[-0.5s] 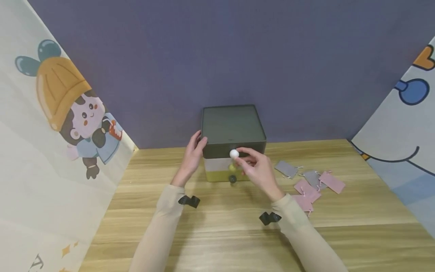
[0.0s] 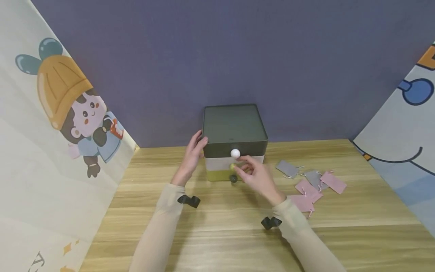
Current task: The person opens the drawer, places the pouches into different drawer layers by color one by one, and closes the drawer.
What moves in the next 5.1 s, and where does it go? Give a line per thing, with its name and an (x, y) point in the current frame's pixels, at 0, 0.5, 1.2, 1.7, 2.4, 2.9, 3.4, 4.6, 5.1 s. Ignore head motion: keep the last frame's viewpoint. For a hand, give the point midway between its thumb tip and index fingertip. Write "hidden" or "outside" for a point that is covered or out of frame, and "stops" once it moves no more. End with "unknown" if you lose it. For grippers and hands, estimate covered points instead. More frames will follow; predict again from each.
right hand: (236, 166) (234, 169) (234, 169) (234, 170) (234, 170) (234, 171) (234, 173) (235, 178) (235, 182)

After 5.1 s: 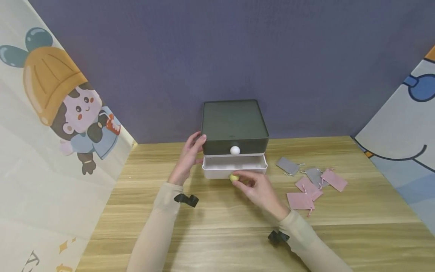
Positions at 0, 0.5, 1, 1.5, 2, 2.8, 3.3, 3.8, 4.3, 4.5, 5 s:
white drawer with yellow knob: (235, 167) (235, 169) (235, 171) (235, 173) (236, 175) (241, 171) (238, 182) stops
right hand: (234, 180) (234, 185) (235, 190) (235, 194) (235, 198) (243, 194) (247, 200) (262, 204) (280, 203) (291, 201) (311, 198)

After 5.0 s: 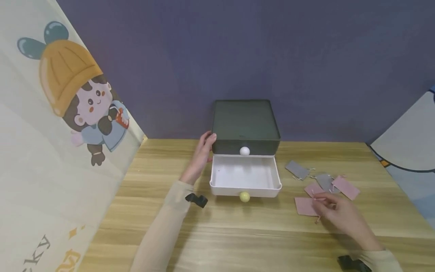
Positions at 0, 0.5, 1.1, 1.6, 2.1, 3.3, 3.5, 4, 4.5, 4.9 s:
pink drawstring pouch: (307, 206) (303, 228) (301, 227) (296, 226) (294, 226) (292, 217) (293, 215) (293, 210) (291, 206) (283, 204)
right hand: (316, 202) (318, 223) (316, 224) (314, 223) (315, 219) (316, 209) (316, 208) (319, 203) (318, 200) (310, 198)

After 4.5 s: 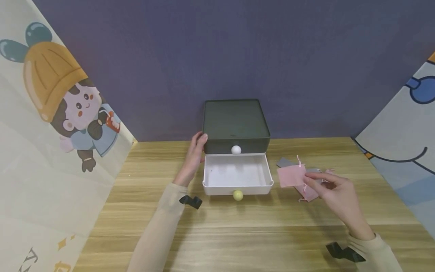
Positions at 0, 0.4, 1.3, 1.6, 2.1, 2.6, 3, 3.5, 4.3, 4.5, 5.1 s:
pink drawstring pouch: (292, 176) (285, 175) (272, 168) (267, 169) (260, 171) (255, 172) (251, 171) (243, 170) (237, 172) (236, 175) (237, 178)
right hand: (309, 179) (302, 178) (288, 171) (283, 172) (275, 173) (269, 174) (265, 172) (257, 172) (250, 171) (251, 170) (255, 170)

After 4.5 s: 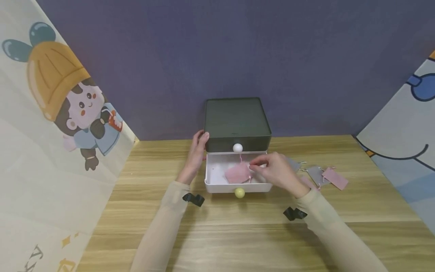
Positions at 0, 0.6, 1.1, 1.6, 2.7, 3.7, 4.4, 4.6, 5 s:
right hand: (252, 168) (257, 168) (269, 167) (282, 175) (300, 182) (313, 187) (310, 191) stops

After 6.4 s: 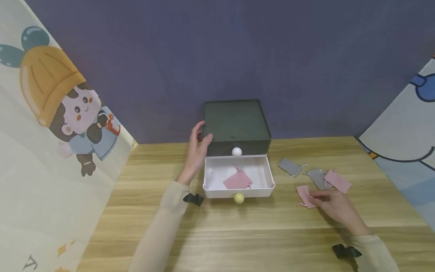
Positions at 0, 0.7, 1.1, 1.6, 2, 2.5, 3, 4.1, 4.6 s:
pink drawstring pouch: (306, 196) (306, 194) (308, 192) (306, 191) (307, 191) (303, 190) (301, 188) (290, 181) (285, 178)
right hand: (314, 199) (314, 197) (315, 196) (313, 194) (315, 195) (311, 194) (309, 192) (298, 186) (293, 182)

